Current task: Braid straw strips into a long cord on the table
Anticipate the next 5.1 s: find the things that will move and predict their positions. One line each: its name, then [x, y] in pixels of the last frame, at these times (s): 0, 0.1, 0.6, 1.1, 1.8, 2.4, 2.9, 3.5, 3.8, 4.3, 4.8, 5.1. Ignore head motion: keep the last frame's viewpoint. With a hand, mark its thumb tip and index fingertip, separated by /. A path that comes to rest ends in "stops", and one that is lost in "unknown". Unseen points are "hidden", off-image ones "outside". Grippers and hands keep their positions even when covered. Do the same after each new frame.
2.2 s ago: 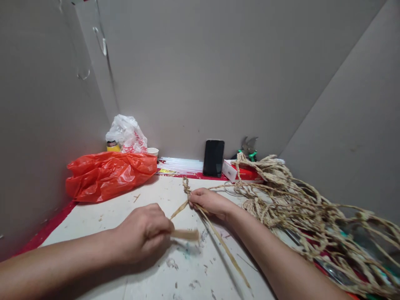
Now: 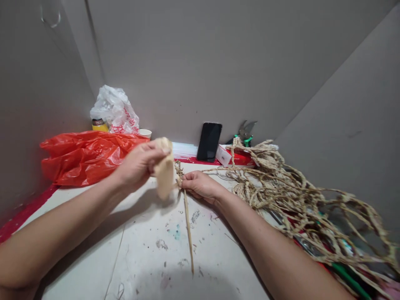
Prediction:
wide straw husk: [164, 171] [137, 169] [97, 249] stops
thin straw strip: hidden hidden [185, 233] [171, 220] [157, 213] [155, 217] [148, 223] [145, 220] [123, 218] [134, 173] [127, 202] [147, 213]
left hand: [172, 155]/[165, 157] [146, 133]/[142, 137] [157, 172]/[149, 180] [177, 173]/[174, 176] [181, 173]/[177, 180] [183, 174]/[175, 180] [180, 181]/[183, 182] [175, 165]/[171, 170] [158, 170]/[150, 169] [132, 173]/[124, 177] [147, 173]/[143, 172] [174, 173]/[173, 173]
right hand: [177, 185]/[185, 186] [177, 186]/[185, 187] [177, 184]/[185, 186] [178, 181]/[186, 183] [175, 182]/[180, 185] [177, 183]/[183, 186] [179, 176]/[183, 185] [184, 178]/[188, 184] stops

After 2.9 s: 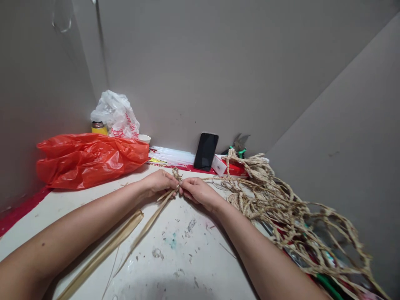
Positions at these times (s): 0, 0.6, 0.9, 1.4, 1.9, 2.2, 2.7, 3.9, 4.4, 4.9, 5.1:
thin straw strip: [145, 231] [142, 227] [119, 225] [133, 178] [125, 208] [145, 221] [143, 214] [143, 212] [142, 216] hidden hidden
left hand: [179, 188]/[181, 190] [174, 173]/[170, 178] [157, 177]/[148, 175] [131, 178]/[122, 182] [146, 179]/[143, 178] [173, 181]/[172, 181] [185, 186]/[182, 188] [179, 184]/[175, 185] [181, 187]/[179, 191] [182, 188]/[182, 192] [172, 167]/[173, 176]

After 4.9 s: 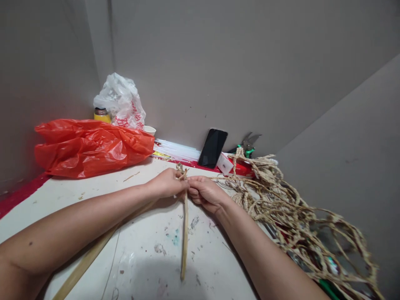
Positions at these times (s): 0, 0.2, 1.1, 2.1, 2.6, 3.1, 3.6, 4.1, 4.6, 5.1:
braided straw cord: [182, 174] [182, 174] [199, 187] [183, 174] [183, 173] [182, 174] [182, 173] [185, 176] stops
left hand: [188, 184]/[187, 188] [178, 161]/[179, 171] [206, 189]/[201, 188] [184, 181]/[181, 181] [185, 182]/[182, 179] [183, 179]/[179, 183] [187, 194]/[189, 199] [183, 175]/[185, 181] [187, 184]/[183, 189] [184, 184]/[181, 188]
right hand: [183, 183]/[188, 189] [184, 182]/[182, 185] [182, 183]/[188, 186] [188, 172]/[189, 184] [184, 177]/[190, 184] [185, 180]/[187, 185] [183, 180]/[193, 188] [186, 181]/[190, 186] [184, 186]/[190, 192] [186, 187]/[190, 194]

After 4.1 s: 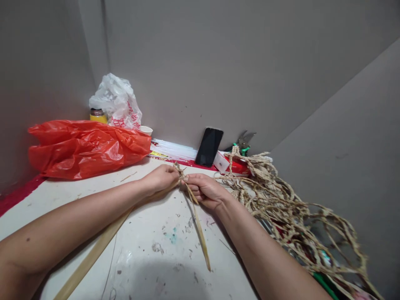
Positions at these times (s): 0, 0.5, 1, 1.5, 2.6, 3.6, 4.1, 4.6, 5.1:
left hand: [179, 174]/[181, 180] [183, 183]/[179, 188] [181, 183]/[178, 186] [180, 184]/[178, 188] [181, 184]/[177, 187] [181, 184]/[178, 186] [179, 190]/[183, 196] [176, 176]/[178, 180] [179, 182]/[175, 186]
right hand: [182, 180]/[187, 184] [180, 185]/[187, 190] [183, 185]/[186, 192] [187, 189]/[186, 197] [180, 194]/[182, 201] [180, 181]/[187, 187] [178, 181]/[187, 187] [180, 183]/[184, 186] [179, 187]/[183, 192]

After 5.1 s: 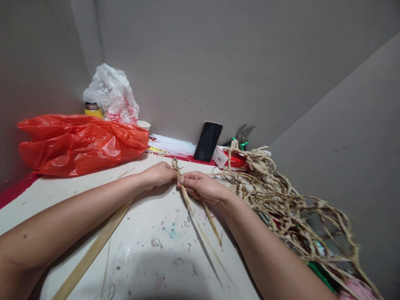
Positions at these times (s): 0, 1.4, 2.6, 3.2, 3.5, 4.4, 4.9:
wide straw husk: [95, 248] [95, 248] [95, 248] [87, 263] [104, 233] [160, 209] [163, 218]
left hand: [177, 178]/[173, 182] [182, 178]/[174, 178] [180, 177]/[175, 181] [131, 204]/[119, 205] [150, 190]/[147, 184] [181, 172]/[174, 168] [178, 178]/[173, 173]
right hand: [178, 182]/[181, 187] [175, 198]/[181, 208] [181, 172]/[186, 182] [179, 174]/[187, 184] [180, 173]/[187, 183] [182, 171]/[184, 178] [177, 175]/[188, 180]

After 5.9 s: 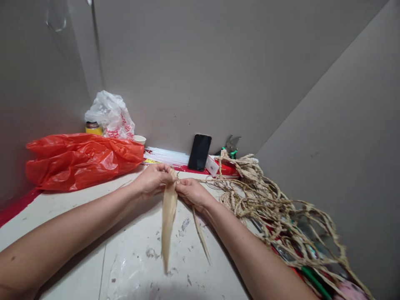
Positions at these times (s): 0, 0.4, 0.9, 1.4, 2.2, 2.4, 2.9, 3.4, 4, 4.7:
braided straw cord: [176, 178] [174, 178] [175, 177] [172, 182] [172, 180] stops
wide straw husk: [168, 217] [139, 205] [81, 180] stops
thin straw strip: hidden hidden [178, 236] [192, 238] [177, 239] [168, 227] [152, 231] [140, 220] [139, 221] [134, 234]
right hand: [172, 187]/[183, 191] [173, 190]/[183, 193] [174, 186]/[184, 190] [171, 193]/[183, 193] [170, 189]/[175, 191] [171, 189]/[171, 192] [172, 189]/[173, 193] [170, 188]/[171, 195] [168, 193]/[176, 200] [169, 190]/[170, 196]

